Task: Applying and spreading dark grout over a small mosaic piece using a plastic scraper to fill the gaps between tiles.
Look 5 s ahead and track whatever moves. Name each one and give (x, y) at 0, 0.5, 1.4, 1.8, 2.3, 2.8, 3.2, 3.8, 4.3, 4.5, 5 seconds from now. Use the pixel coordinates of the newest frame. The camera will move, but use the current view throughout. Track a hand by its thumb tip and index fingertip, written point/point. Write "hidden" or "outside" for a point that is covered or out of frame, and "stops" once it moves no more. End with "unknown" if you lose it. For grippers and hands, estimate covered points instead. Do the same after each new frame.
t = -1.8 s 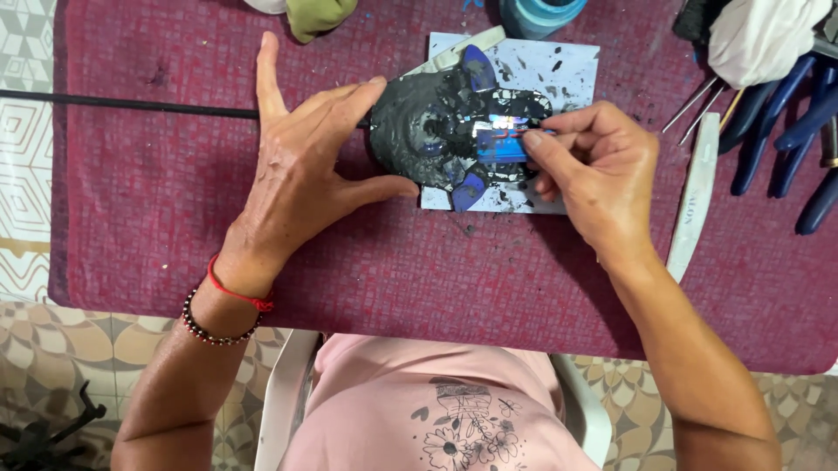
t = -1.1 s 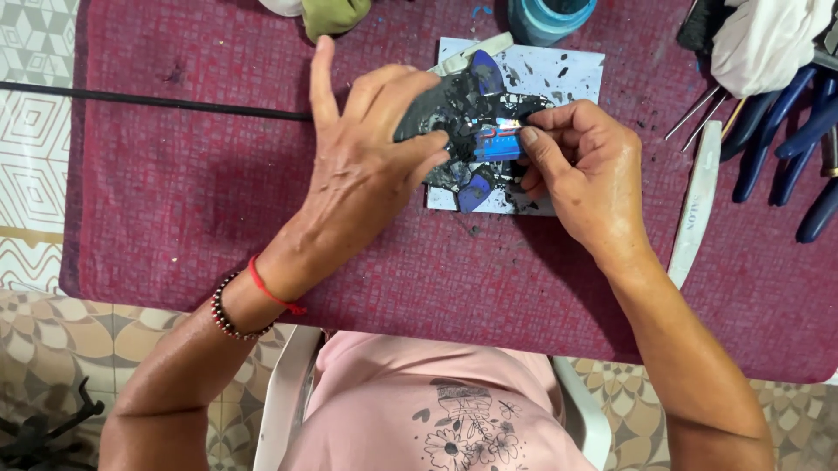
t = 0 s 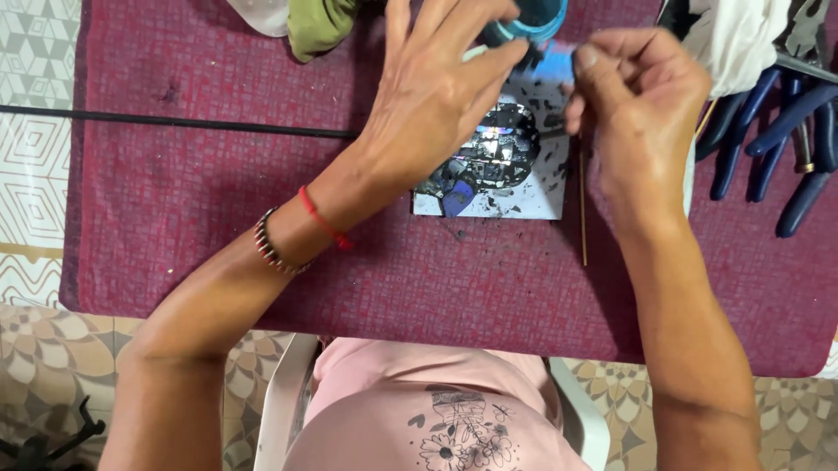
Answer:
blue plastic scraper card: (553, 60) (575, 2) (458, 63) (443, 56) (438, 53) (433, 67) (441, 50) (444, 53) (457, 60) stops
left hand: (495, 69)/(521, 50) (494, 11)/outside (413, 165)/(355, 67) (425, 200)/(361, 83) (427, 198)/(361, 82) (428, 195)/(364, 84) (426, 196)/(367, 88) stops
right hand: (580, 47)/(587, 45) outside/(613, 7) (471, 35)/(470, 24) (437, 47)/(445, 18) (431, 46)/(433, 17) (429, 62)/(424, 32) (434, 40)/(441, 14) (443, 46)/(452, 16) (454, 49)/(468, 23) (454, 51)/(472, 25) (458, 49)/(474, 29)

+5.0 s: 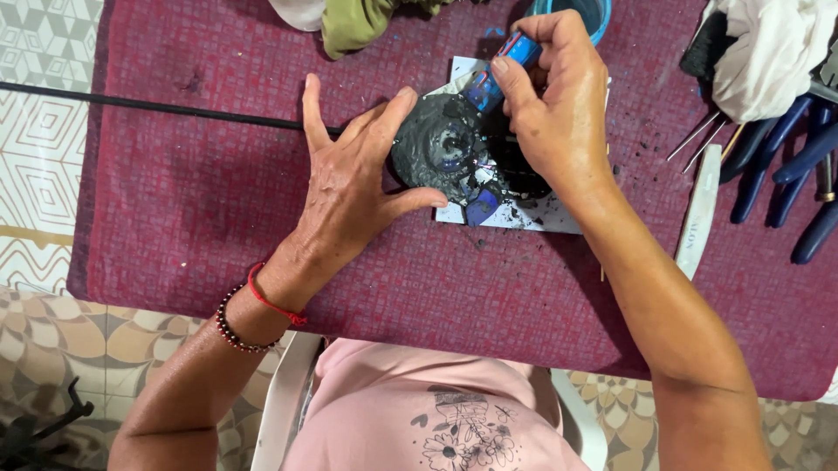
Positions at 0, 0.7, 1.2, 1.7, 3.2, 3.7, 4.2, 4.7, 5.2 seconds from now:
blue plastic scraper card: (499, 72) (487, 87) (491, 80) (480, 76) (468, 76) (464, 72) (475, 70) (498, 81) (505, 98)
right hand: (498, 58)/(517, 39) (482, 78)/(500, 53) (485, 71)/(506, 48) (477, 67)/(499, 43) (465, 69)/(481, 43) (457, 62)/(474, 38) (472, 61)/(491, 35) (494, 70)/(513, 48) (500, 87)/(521, 66)

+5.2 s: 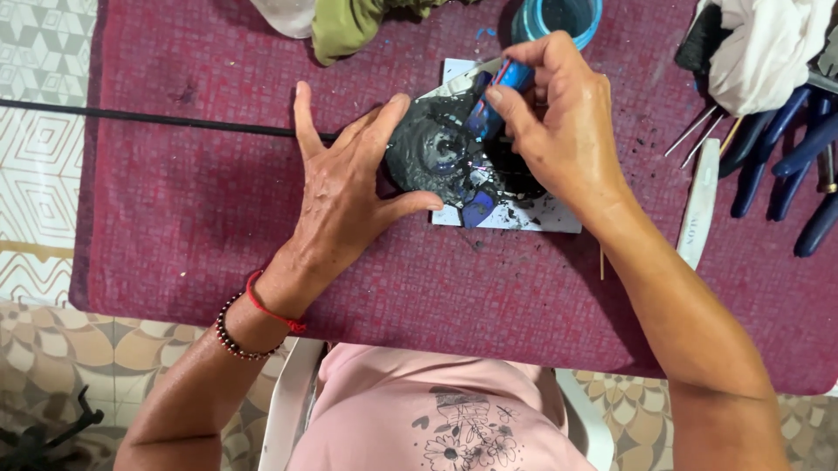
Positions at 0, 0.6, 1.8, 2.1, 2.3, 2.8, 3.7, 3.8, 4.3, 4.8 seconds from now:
blue plastic scraper card: (496, 98) (499, 97) (506, 130) (509, 139) (510, 142) (517, 128) (522, 170) (522, 179) (518, 202) (514, 209)
right hand: (491, 88)/(511, 66) (493, 86)/(516, 67) (501, 120)/(521, 99) (508, 127)/(529, 107) (507, 130)/(529, 114) (515, 115)/(538, 98) (521, 159)/(546, 144) (521, 169)/(548, 155) (516, 191)/(542, 178) (515, 198)/(539, 182)

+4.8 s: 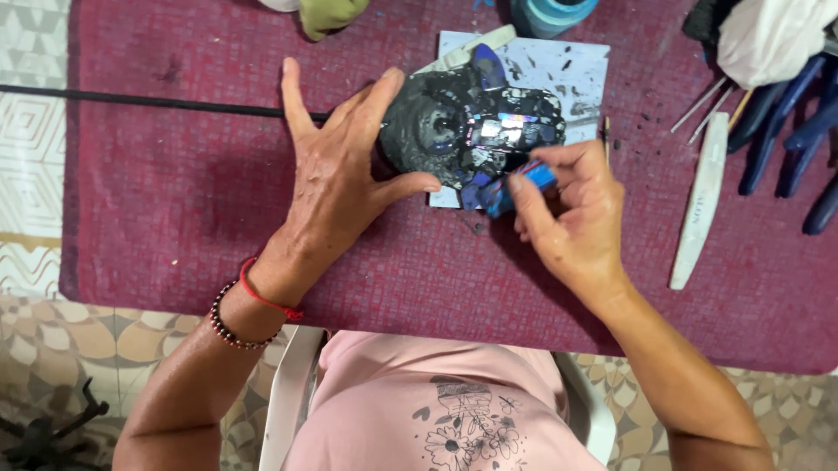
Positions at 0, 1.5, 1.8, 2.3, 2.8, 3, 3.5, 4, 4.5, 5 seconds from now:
blue plastic scraper card: (515, 190) (453, 189) (459, 194) (456, 186) (458, 187) (462, 189) (461, 178) (443, 193) (435, 182) (429, 178)
right hand: (515, 178)/(540, 161) (468, 218)/(458, 210) (476, 224)/(468, 217) (476, 214)/(466, 207) (477, 214)/(470, 206) (483, 214)/(474, 209) (477, 211)/(469, 198) (457, 217)/(448, 215) (447, 212)/(439, 207) (432, 202)/(429, 201)

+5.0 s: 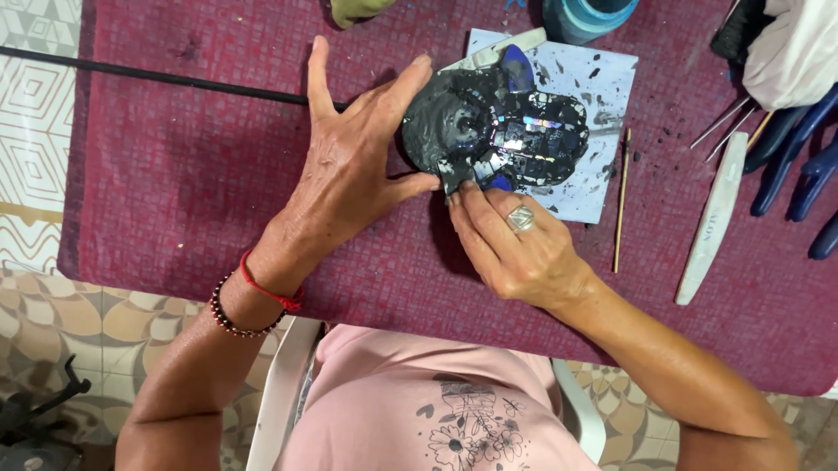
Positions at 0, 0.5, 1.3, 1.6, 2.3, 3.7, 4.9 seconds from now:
blue plastic scraper card: (456, 175) (456, 184) (461, 175) (475, 190) (485, 189) (499, 179) (465, 142)
right hand: (457, 200)/(454, 199) (465, 215)/(457, 210) (467, 201)/(463, 199) (483, 218)/(475, 216) (496, 215)/(489, 213) (511, 213)/(501, 199) (481, 175)/(471, 162)

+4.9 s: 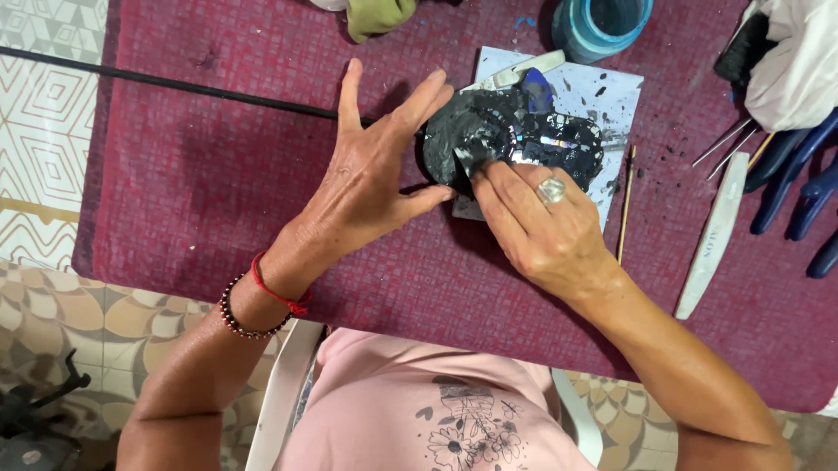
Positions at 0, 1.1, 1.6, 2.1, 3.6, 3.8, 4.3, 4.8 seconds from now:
blue plastic scraper card: (474, 157) (485, 137) (500, 139) (497, 127) (498, 161) (488, 141) (484, 144) (474, 195)
left hand: (450, 186)/(434, 82) (458, 186)/(436, 76) (459, 186)/(434, 74) (463, 185)/(437, 75) (456, 189)/(436, 73) (457, 188)/(437, 76) (459, 188)/(435, 75) (414, 175)/(432, 65)
right hand: (488, 189)/(479, 176) (501, 171)/(491, 161) (509, 175)/(502, 163) (506, 164)/(498, 152) (513, 185)/(504, 180) (502, 178)/(492, 167) (503, 188)/(492, 171) (497, 221)/(484, 216)

